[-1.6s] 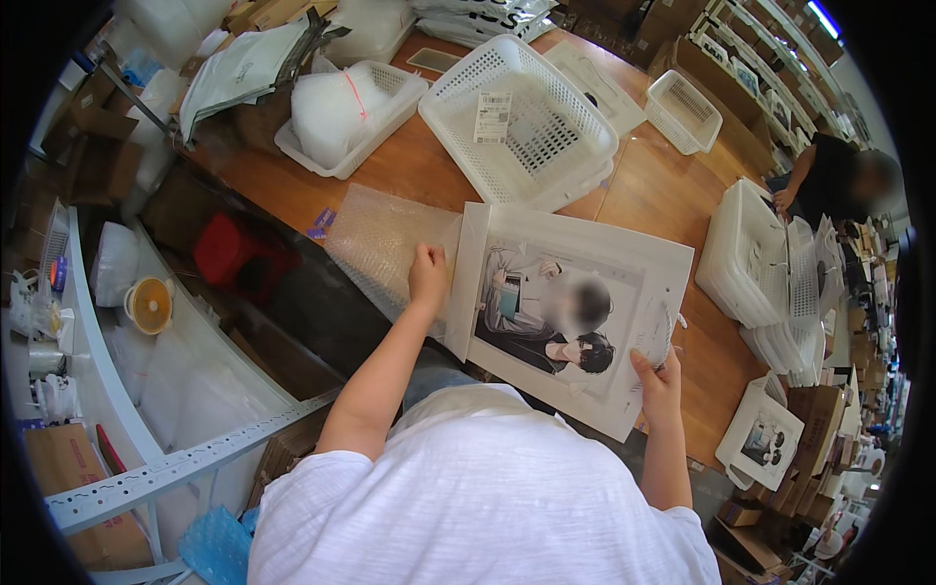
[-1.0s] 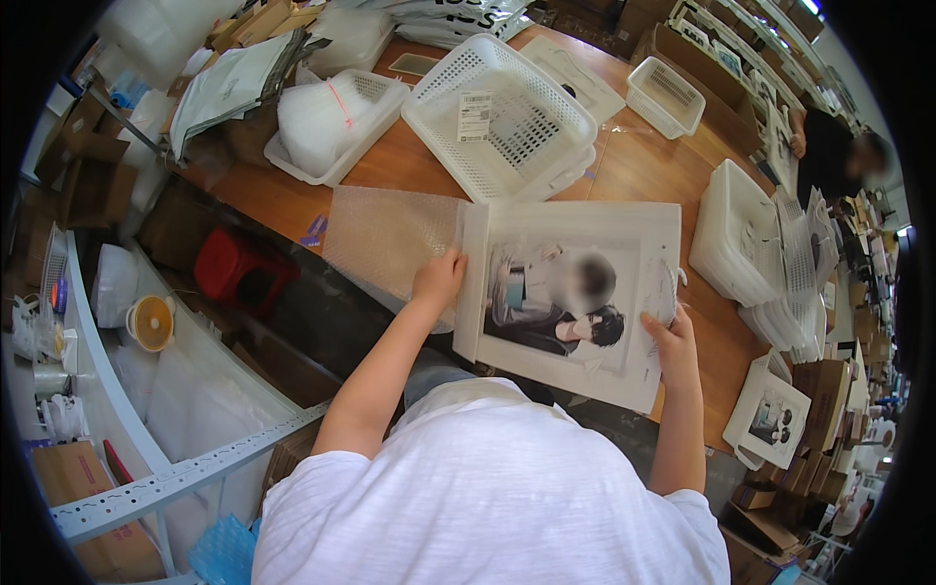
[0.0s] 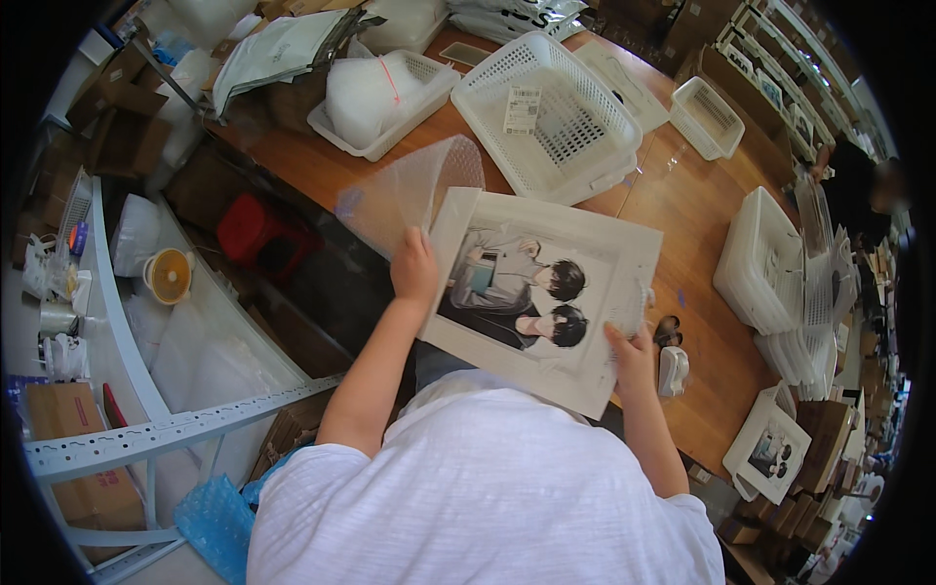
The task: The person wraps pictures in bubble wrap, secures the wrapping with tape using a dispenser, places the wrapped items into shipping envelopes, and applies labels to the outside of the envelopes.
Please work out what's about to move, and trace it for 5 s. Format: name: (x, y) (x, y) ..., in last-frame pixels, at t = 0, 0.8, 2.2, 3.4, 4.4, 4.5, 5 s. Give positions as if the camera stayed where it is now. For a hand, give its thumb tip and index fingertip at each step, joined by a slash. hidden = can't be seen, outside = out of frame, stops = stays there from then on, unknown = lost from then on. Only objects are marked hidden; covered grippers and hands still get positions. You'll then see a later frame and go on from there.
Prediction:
white paper bag with anime picture: (534, 297) (499, 235) (541, 300) (556, 284) (549, 281) stops
clear bubble wrap sleeve: (409, 197) (365, 192) (399, 247) (434, 199) (441, 190) (442, 188) (428, 214)
left hand: (424, 238)/(418, 240) (372, 221)/(371, 210) (454, 242)/(448, 243) (462, 243)/(457, 235) (450, 253)/(447, 244) (444, 258)/(444, 248) (471, 291)/(466, 287)
right hand: (608, 327)/(610, 307) (559, 257)/(561, 249) (609, 324)/(606, 311) (623, 326)/(626, 311) (612, 323)/(615, 310) (612, 323)/(614, 309) (600, 314)/(603, 300)

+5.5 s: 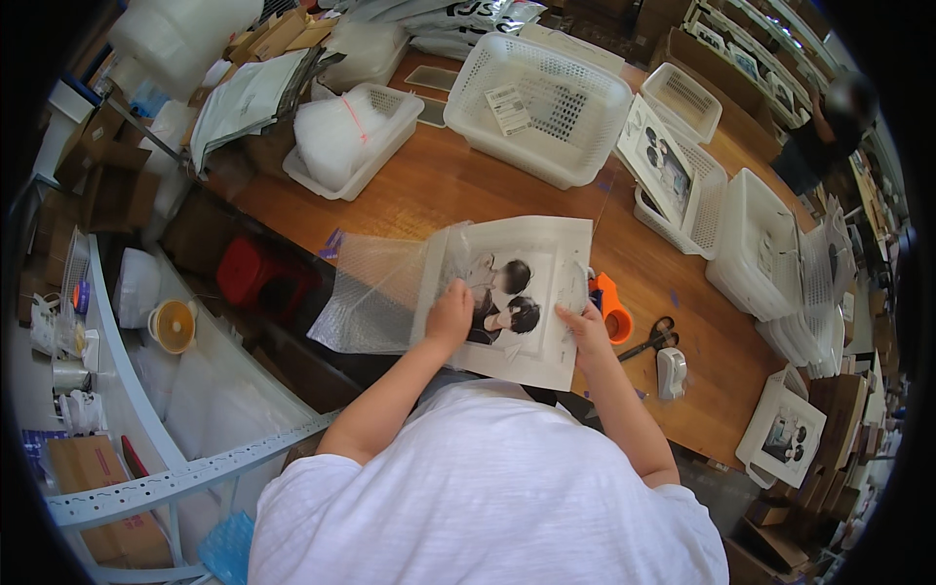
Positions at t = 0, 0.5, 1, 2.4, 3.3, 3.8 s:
white paper bag with anime picture: (500, 300) (498, 295) (511, 260) (452, 209) (491, 269) (492, 280)
clear bubble wrap sleeve: (392, 290) (409, 272) (446, 231) (451, 212) (487, 261) (494, 247)
left hand: (468, 291)/(459, 293) (455, 272)/(449, 276) (457, 271)/(448, 273) (407, 196)/(407, 212) (476, 274)/(505, 239) (470, 290)/(489, 286)
right hand: (558, 308)/(556, 294) (566, 314)/(563, 294) (583, 307)/(589, 285) (590, 244)/(584, 236) (523, 294)/(526, 225) (562, 231)/(573, 232)

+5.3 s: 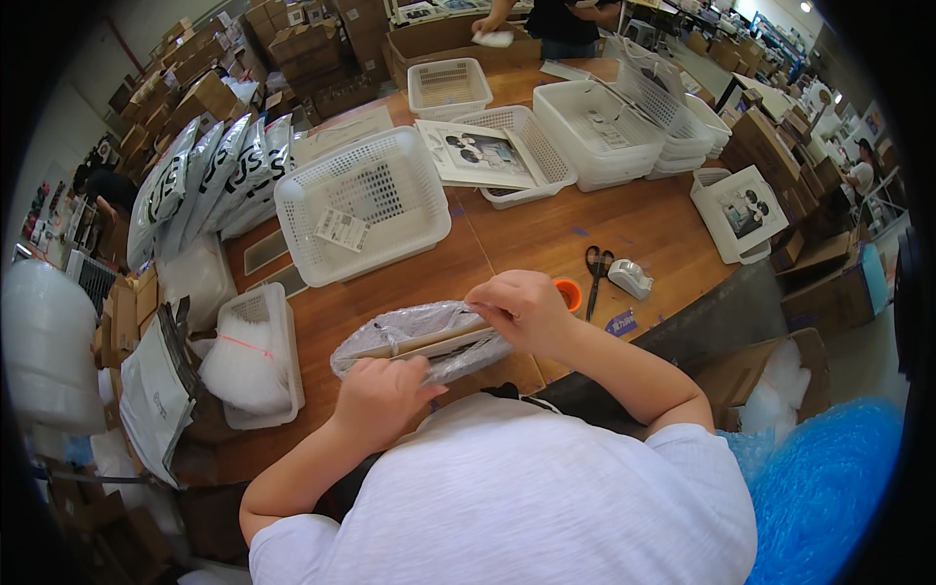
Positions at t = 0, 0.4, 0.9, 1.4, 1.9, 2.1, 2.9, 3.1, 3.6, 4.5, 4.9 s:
white paper bag with anime picture: (424, 347) (438, 349) (466, 338) (467, 333) (451, 355) (442, 362) (457, 400) (456, 401) stops
clear bubble wrap sleeve: (424, 344) (438, 349) (466, 338) (467, 333) (452, 351) (443, 360) (457, 396) (456, 399) stops
small white tape dispenser: (630, 278) (630, 278) (630, 278) (630, 278) (624, 278) (624, 283) (519, 339) stops
left hand: (425, 391)/(419, 379) (406, 350)/(395, 346) (406, 362)/(409, 354) (406, 353)/(400, 339) (427, 305)/(418, 298) (438, 307)/(433, 301) (483, 366)/(486, 357) (483, 368)/(488, 359) (482, 365)/(490, 355) stops
right hand: (479, 308)/(478, 301) (478, 337)/(478, 331) (468, 352)/(461, 342) (467, 362)/(463, 355) (634, 292)/(643, 270) (629, 303)/(634, 282) (529, 357)/(536, 336) (564, 367)/(567, 360) (667, 372)/(670, 371) (526, 345)/(532, 344) (545, 356)/(549, 358)

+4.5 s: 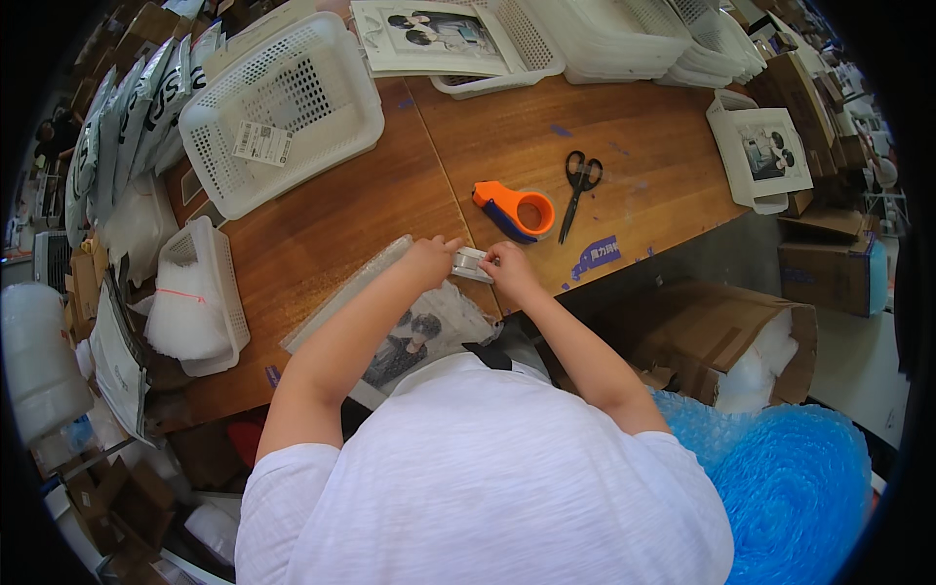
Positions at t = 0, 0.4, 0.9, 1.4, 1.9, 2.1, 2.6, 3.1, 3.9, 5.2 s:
white paper bag with anime picture: (404, 336) (405, 338) (397, 344) (328, 338) (289, 294) (288, 296) (282, 317) (250, 321) (261, 334) (230, 70)
clear bubble wrap sleeve: (404, 332) (405, 333) (399, 340) (329, 332) (291, 291) (289, 291) (281, 312) (248, 316) (261, 325) (226, 63)
left hand: (435, 286)/(443, 267) (433, 287)/(438, 270) (398, 293)/(399, 280) (265, 298)/(252, 292) (207, 264)/(196, 265) (203, 269)/(193, 267) (203, 311)/(194, 303) (207, 319)/(197, 316) (254, 337)/(254, 335) (136, 230)/(134, 222)
right hand: (482, 266)/(490, 265) (506, 277)/(511, 280) (642, 350)/(650, 352) (634, 387)/(655, 367) (503, 565)/(515, 559) (500, 555)/(503, 553) (513, 535)/(518, 538) (592, 274)/(597, 263) (275, 310)/(306, 298) outside

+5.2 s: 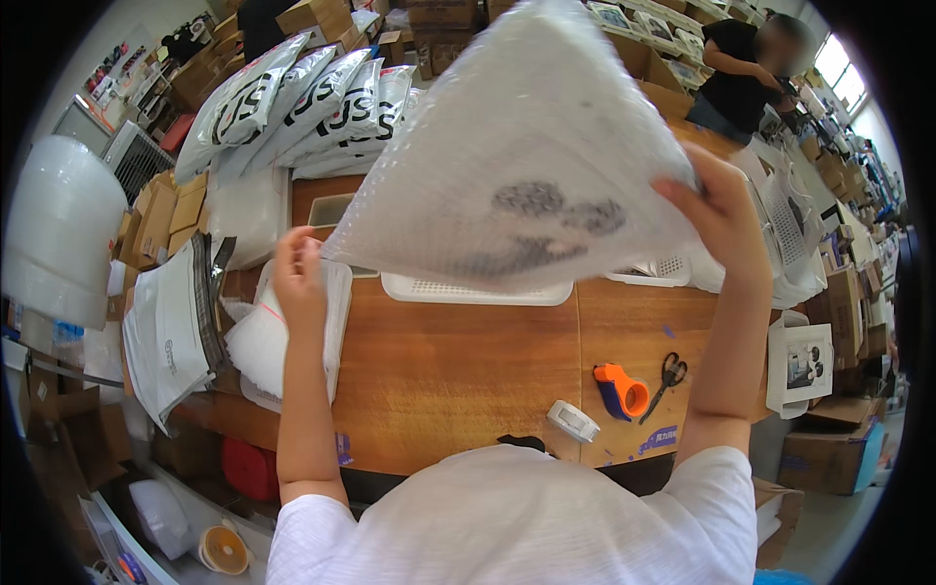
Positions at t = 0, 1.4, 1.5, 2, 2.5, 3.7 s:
white paper bag with anime picture: (526, 183) (750, 363) (759, 386) (777, 382) (780, 371) (780, 371)
clear bubble wrap sleeve: (519, 168) (747, 353) (757, 380) (772, 380) (776, 373) (776, 373)
white perforated plastic basket: (480, 281) (692, 371) (717, 385) (751, 375) (759, 369) (759, 369)
white perforated plastic basket: (787, 366) (787, 366) (787, 366) (787, 366) (796, 367) (679, 258)
white paper bag with anime picture: (804, 363) (804, 363) (804, 363) (804, 363) (804, 363) (707, 218)
left hand: (312, 247)/(311, 236) (599, 332)/(600, 312) (591, 328)/(593, 315) (560, 332)/(561, 330) (556, 323)/(557, 327) (577, 361)/(569, 349)
right hand: (653, 190)/(644, 164) (700, 440)/(707, 424) (703, 450)/(710, 440) (730, 425)/(727, 420) (779, 423)/(774, 426) (722, 341)/(726, 340)

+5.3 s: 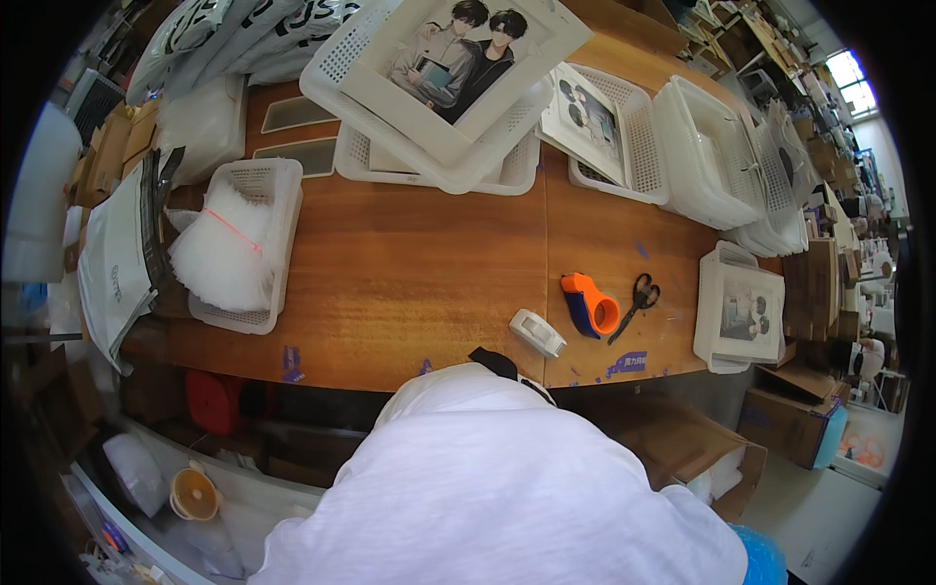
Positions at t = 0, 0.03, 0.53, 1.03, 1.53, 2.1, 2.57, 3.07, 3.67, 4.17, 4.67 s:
white paper bag with anime picture: (453, 61) (453, 61) (453, 61) (453, 61) (453, 61) (462, 58) (507, 81) (413, 215) (426, 213) (505, 241) (489, 274)
clear bubble wrap sleeve: hidden hidden hidden hidden hidden hidden hidden hidden (368, 525) (276, 353) (328, 232)
left hand: (361, 466)/(354, 467) (362, 462)/(355, 464) (368, 447)/(363, 448) (370, 454)/(364, 456) (360, 247)/(351, 252) (421, 224)/(420, 231) (353, 235)/(340, 212) (280, 385)/(291, 380) (373, 553)/(377, 551) (300, 356)/(307, 349) (379, 249)/(381, 245)
right hand: (567, 501)/(561, 507) (567, 500)/(562, 505) (569, 487)/(563, 490) (570, 475)/(568, 480) (584, 194)/(580, 178) outside (696, 113)/(699, 89) (533, 172)/(518, 153) (547, 189)/(531, 166) (601, 256)/(599, 234) (568, 277)/(565, 259)

